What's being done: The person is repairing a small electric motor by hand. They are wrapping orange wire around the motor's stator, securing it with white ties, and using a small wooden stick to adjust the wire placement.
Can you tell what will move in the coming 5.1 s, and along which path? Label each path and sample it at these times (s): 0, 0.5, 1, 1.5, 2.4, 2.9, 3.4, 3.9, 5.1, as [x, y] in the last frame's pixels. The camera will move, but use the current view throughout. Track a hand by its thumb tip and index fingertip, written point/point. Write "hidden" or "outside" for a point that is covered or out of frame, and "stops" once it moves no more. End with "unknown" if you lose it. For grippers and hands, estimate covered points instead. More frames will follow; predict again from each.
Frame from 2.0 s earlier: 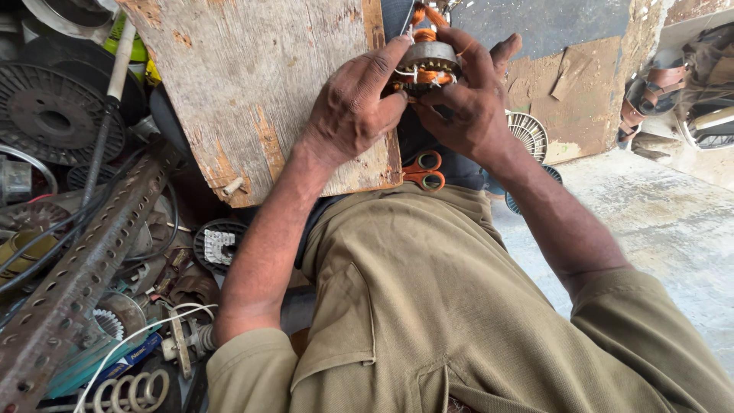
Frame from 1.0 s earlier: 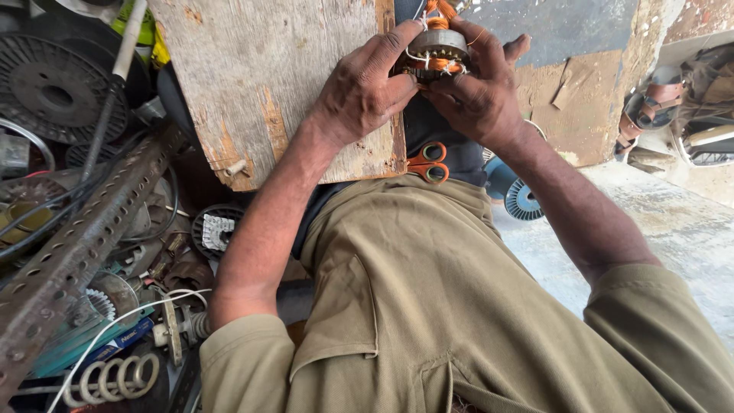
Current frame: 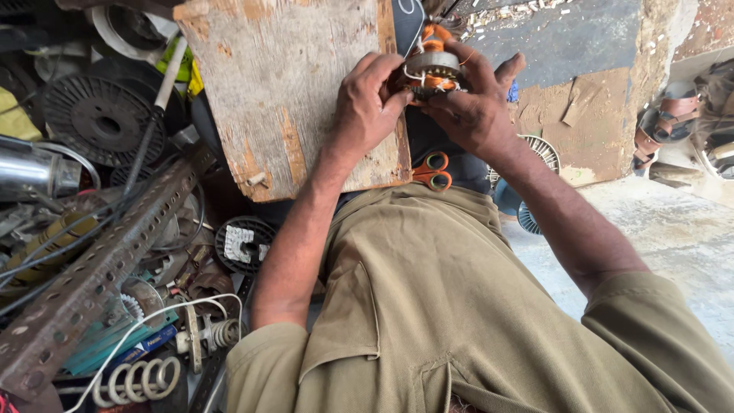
motor stator with copper windings: [432, 71] [434, 69] [433, 61] [437, 63] [442, 75] [437, 61] [496, 36] [459, 142] [391, 125]
left hand: [405, 91]/[401, 61] [412, 86]/[407, 59] [410, 99]/[409, 89] [414, 86]/[405, 92] [416, 106]/[416, 98] [417, 86]/[404, 55] [469, 57]/outside [437, 137]/[463, 90] [346, 126]/[399, 83]
right hand: [425, 108]/[429, 99] [433, 105]/[436, 97] [437, 100]/[434, 87] [437, 103]/[439, 88] [435, 114]/[442, 106] [433, 106]/[441, 95] [480, 101]/[489, 85] [516, 141]/[540, 80] [496, 127]/[503, 45]

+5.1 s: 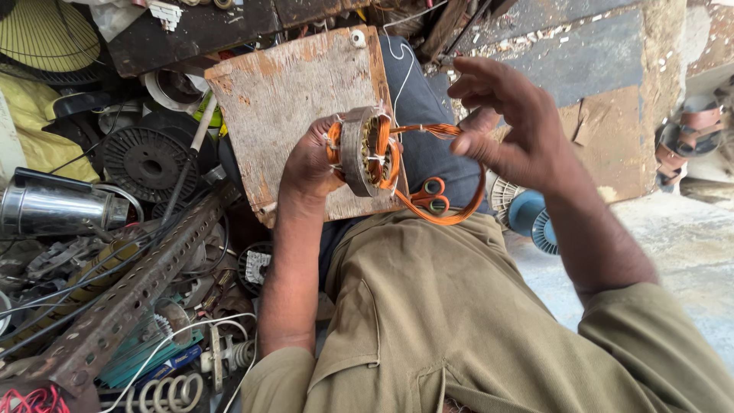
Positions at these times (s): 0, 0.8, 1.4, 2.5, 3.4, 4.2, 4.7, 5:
motor stator with copper windings: [365, 151] [448, 163] [453, 137] [475, 136] [493, 116] [498, 146] [493, 149] [475, 146]
left hand: [325, 155]/[374, 115] [373, 153]/[381, 148] [423, 188]/[442, 162] [426, 192]/[430, 152] [398, 143]/[405, 115] [461, 194]/[479, 182] [470, 196]/[473, 175] [458, 189]/[469, 182]
right hand: [453, 147]/[454, 77] [431, 156]/[416, 127] [437, 133]/[424, 106] [492, 115]/[443, 99] [478, 137]/[463, 74] [504, 151]/[469, 109] [507, 144]/[457, 105] [472, 151]/[444, 97]

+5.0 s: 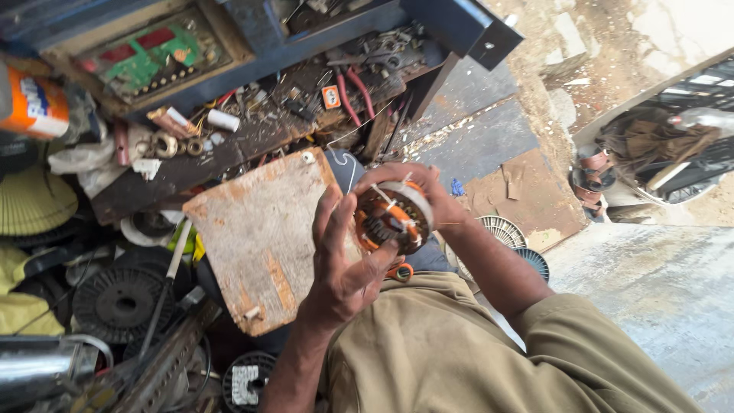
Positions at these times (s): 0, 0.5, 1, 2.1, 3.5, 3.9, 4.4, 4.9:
motor stator with copper windings: [393, 218] [362, 223] [333, 226] [329, 247] [323, 226] [310, 227] [321, 228] [312, 223]
left hand: [392, 254]/[395, 246] [353, 238]/[330, 196] [319, 227]/[320, 217] [303, 249]/[292, 230] [319, 243]/[293, 209] [306, 240]/[281, 211] [312, 243]/[291, 211] [305, 240]/[283, 207]
right hand: [390, 222]/[363, 188] [359, 224]/[340, 191] [346, 218]/[332, 195] [338, 240]/[333, 229] [343, 217]/[334, 195] [378, 214]/[371, 219] [384, 203]/[377, 211] [344, 225]/[332, 214]

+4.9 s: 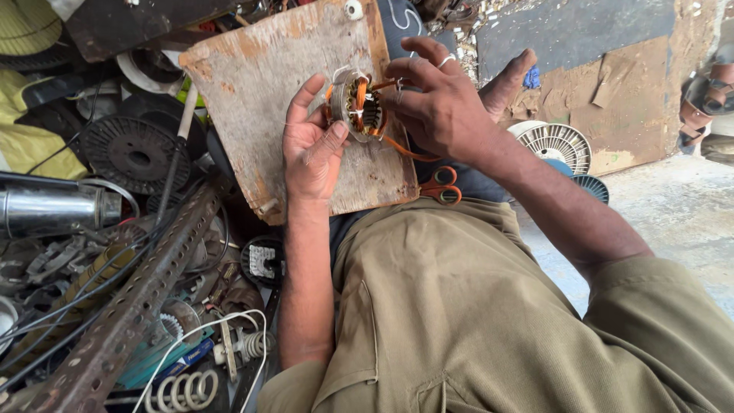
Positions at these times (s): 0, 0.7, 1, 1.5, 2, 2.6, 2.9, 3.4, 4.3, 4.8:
motor stator with copper windings: [356, 106] [352, 111] [344, 109] [369, 135] [364, 131] [375, 124] [382, 131] [388, 140] [387, 154] [387, 154]
left hand: [345, 128]/[319, 76] [341, 136]/[315, 83] [336, 144]/[303, 86] [359, 173]/[326, 105] [360, 159]/[330, 99] [370, 157]/[342, 95] [382, 172]/[349, 112] [388, 181]/[356, 118] [396, 167]/[389, 150] [389, 162]/[385, 145]
right hand: [396, 115]/[383, 98] [446, 133]/[448, 117] [471, 131]/[442, 115] [497, 57]/[454, 60] [416, 164]/[399, 148] [413, 138]/[408, 115] [417, 132]/[420, 119] [412, 158]/[406, 138] [414, 178]/[412, 167] [422, 165]/[413, 142]

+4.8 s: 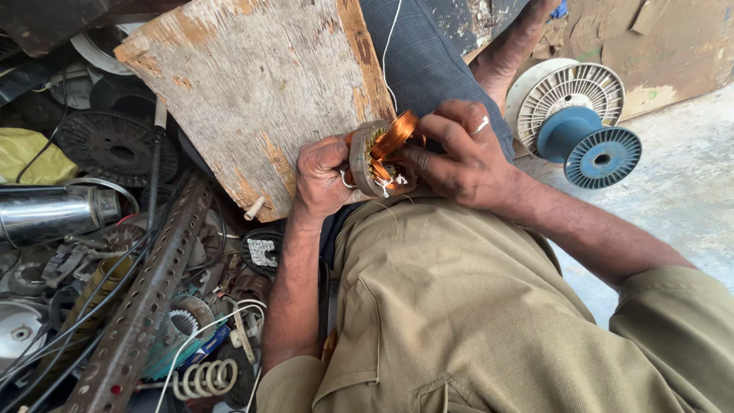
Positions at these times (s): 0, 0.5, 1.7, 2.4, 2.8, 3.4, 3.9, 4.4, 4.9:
right hand: [416, 169]/[402, 149] [407, 167]/[403, 145] [407, 170]/[410, 152] [409, 168]/[413, 151] [406, 169]/[403, 144] [411, 166]/[417, 152] [402, 169]/[407, 152] [429, 171]/[408, 160] [419, 161]/[397, 156]

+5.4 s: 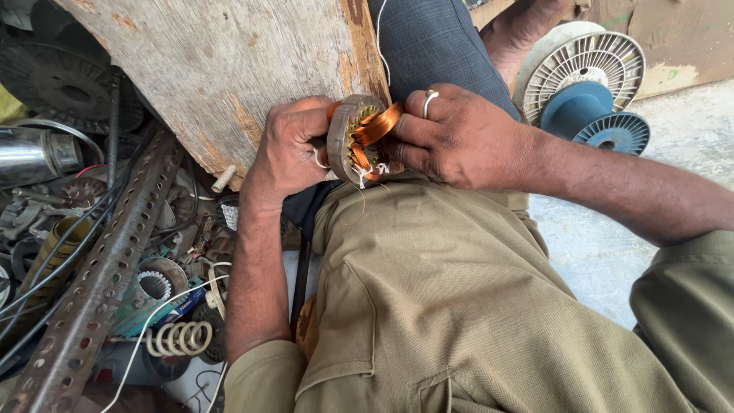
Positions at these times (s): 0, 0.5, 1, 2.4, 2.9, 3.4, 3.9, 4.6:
left hand: [359, 148]/[352, 126] [358, 144]/[354, 126] [351, 151]/[361, 120] [339, 134]/[351, 120] [352, 135]/[350, 126] [350, 141]/[352, 122] [346, 142]/[348, 127] [323, 128]/[329, 125]
right hand: [413, 160]/[384, 144] [415, 163]/[387, 152] [408, 175]/[380, 160] [392, 170]/[376, 153] [408, 176]/[389, 160] unknown

